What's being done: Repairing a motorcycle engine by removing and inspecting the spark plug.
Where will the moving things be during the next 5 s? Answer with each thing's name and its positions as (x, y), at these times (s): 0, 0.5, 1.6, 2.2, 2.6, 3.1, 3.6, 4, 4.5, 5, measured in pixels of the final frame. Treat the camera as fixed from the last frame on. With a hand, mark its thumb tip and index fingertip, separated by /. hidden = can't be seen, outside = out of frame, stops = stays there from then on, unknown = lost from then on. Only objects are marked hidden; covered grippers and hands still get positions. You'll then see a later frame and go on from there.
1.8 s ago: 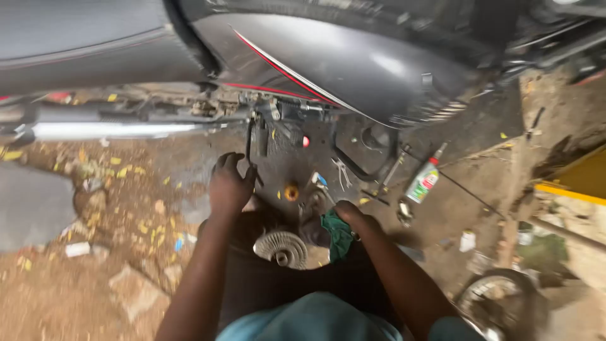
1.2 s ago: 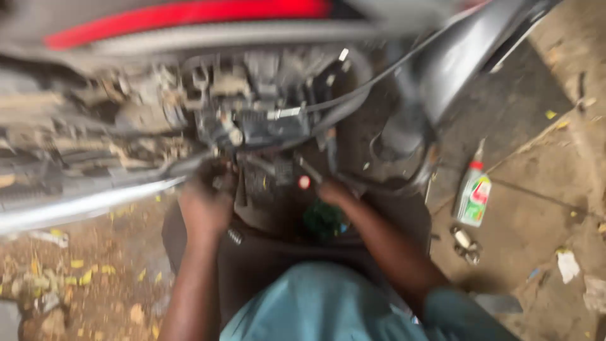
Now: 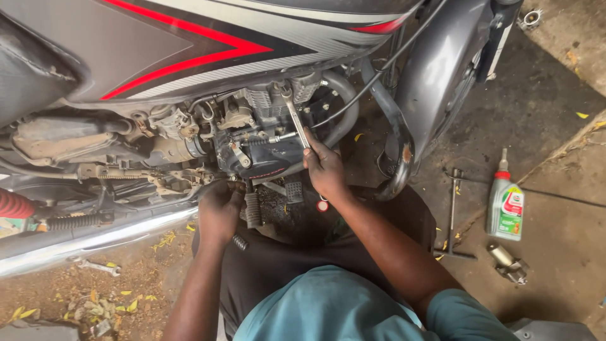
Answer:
long silver ring spanner: (301, 133) (299, 131) (292, 133) (256, 117) (272, 133) (289, 124) (284, 119) (278, 137) (278, 144) (260, 134)
small thin metal tool: hidden hidden (230, 94) hidden hidden hidden hidden hidden hidden (212, 205)
steel spark plug socket: (286, 92) (282, 93) (273, 83) (274, 75) (275, 74) (274, 72) (264, 75) (277, 79) stops
left hand: (241, 189)/(242, 188) (234, 199)/(234, 197) (242, 97)/(228, 98) (261, 119)/(251, 117) (271, 120)/(269, 125) (291, 138)/(293, 139) (253, 152)/(239, 140) (228, 225)/(215, 197) (214, 208)/(206, 204) (219, 205)/(208, 199)
right hand: (305, 151)/(305, 129) (303, 141)/(303, 123) (295, 144)/(294, 127) (255, 131)/(245, 127) (273, 133)/(262, 134) (292, 151)/(285, 153) (282, 120)/(282, 132) (279, 125)/(273, 129) (275, 135)/(268, 131) (260, 119)/(256, 118)

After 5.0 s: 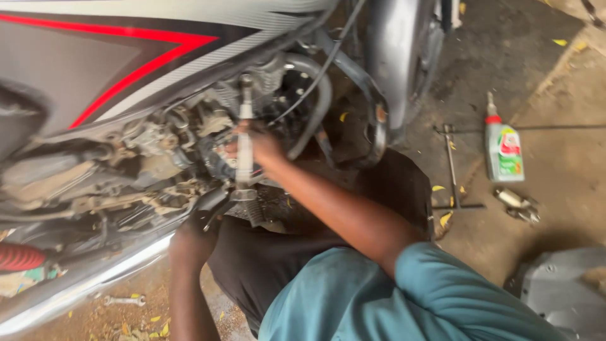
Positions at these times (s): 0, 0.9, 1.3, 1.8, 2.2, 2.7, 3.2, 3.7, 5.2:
long silver ring spanner: (245, 140) (272, 115) (261, 128) (273, 124) (276, 120) (239, 125) (299, 124) (256, 125) (299, 103)
steel spark plug socket: (247, 81) (261, 71) (261, 72) (252, 67) (256, 70) (254, 68) (257, 70) (259, 71) (267, 75)
left hand: (220, 216)/(209, 213) (226, 210)/(214, 205) (229, 210)/(215, 204) (229, 211)/(210, 204) (235, 213)/(217, 208) (236, 213)/(218, 207) (241, 227)/(232, 220) (244, 225)/(231, 221) (236, 221)/(218, 214)
right hand: (242, 126)/(238, 126) (272, 117)/(265, 121) (260, 108)/(252, 122) (263, 110)/(260, 116) (271, 104)/(269, 123) (243, 103)/(233, 110) (290, 107)/(286, 115) (255, 103)/(251, 115) (294, 97)/(298, 110)

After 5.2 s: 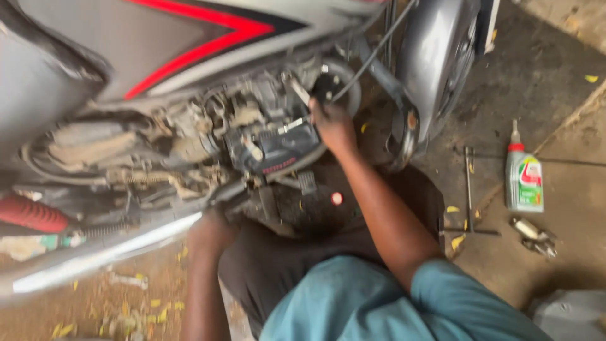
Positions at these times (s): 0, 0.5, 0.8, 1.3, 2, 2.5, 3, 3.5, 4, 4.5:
long silver ring spanner: (314, 108) (260, 129) (309, 106) (254, 126) (265, 128) (299, 109) (250, 125) (305, 103) (250, 127) (301, 115)
steel spark plug socket: (287, 78) (279, 73) (278, 74) (275, 72) (271, 74) (273, 75) (281, 73) (276, 70) (276, 73) (282, 77)
right hand: (311, 102)/(312, 115) (267, 109)/(258, 112) (298, 108)/(294, 118) (263, 107)/(246, 111) (266, 114)/(260, 114) (293, 100)/(294, 112) (267, 101)/(252, 108) (302, 96)/(303, 103) (263, 106)/(250, 109) (299, 106)/(300, 126)

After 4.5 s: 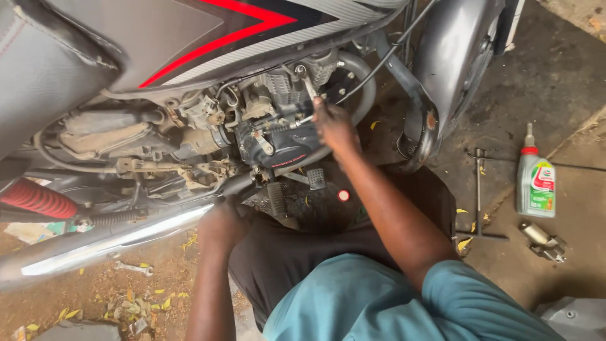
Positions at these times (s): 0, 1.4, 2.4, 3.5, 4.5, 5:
long silver ring spanner: (318, 109) (300, 130) (315, 106) (326, 101) (323, 99) (275, 125)
steel spark plug socket: (300, 69) (298, 66) (294, 65) (294, 64) (293, 58) (296, 64)
right hand: (316, 100)/(316, 121) (296, 102)/(289, 107) (321, 89)/(314, 96) (317, 85)/(314, 90) (316, 97)/(315, 105) (282, 98)/(269, 105)

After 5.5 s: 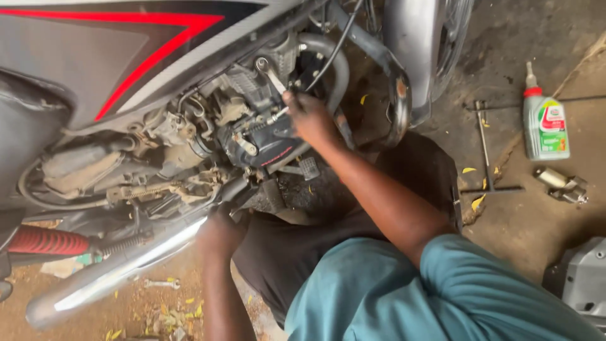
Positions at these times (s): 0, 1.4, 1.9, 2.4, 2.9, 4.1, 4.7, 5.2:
long silver ring spanner: (292, 103) (269, 131) (287, 111) (308, 94) (245, 122) (295, 101) (279, 127) (249, 137)
right hand: (286, 96)/(285, 109) (264, 107)/(257, 111) (283, 104)/(283, 113) (297, 88)/(301, 90) (248, 104)/(238, 114) (285, 97)/(293, 105) (271, 111)/(266, 110) (245, 118)/(240, 119)

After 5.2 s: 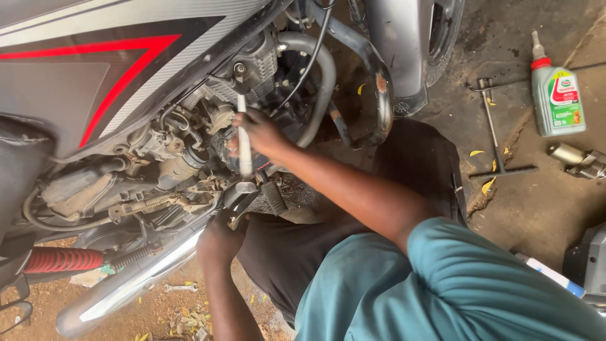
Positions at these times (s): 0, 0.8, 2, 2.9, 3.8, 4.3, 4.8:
long silver ring spanner: (243, 137) (237, 135) (293, 92) (286, 100) (266, 114) (293, 95) (231, 128)
right hand: (238, 119)/(233, 120) (236, 118)/(230, 120) (285, 94)/(288, 95) (279, 96)/(293, 110) (268, 112)/(265, 126) (288, 95)/(291, 95) (234, 113)/(225, 126)

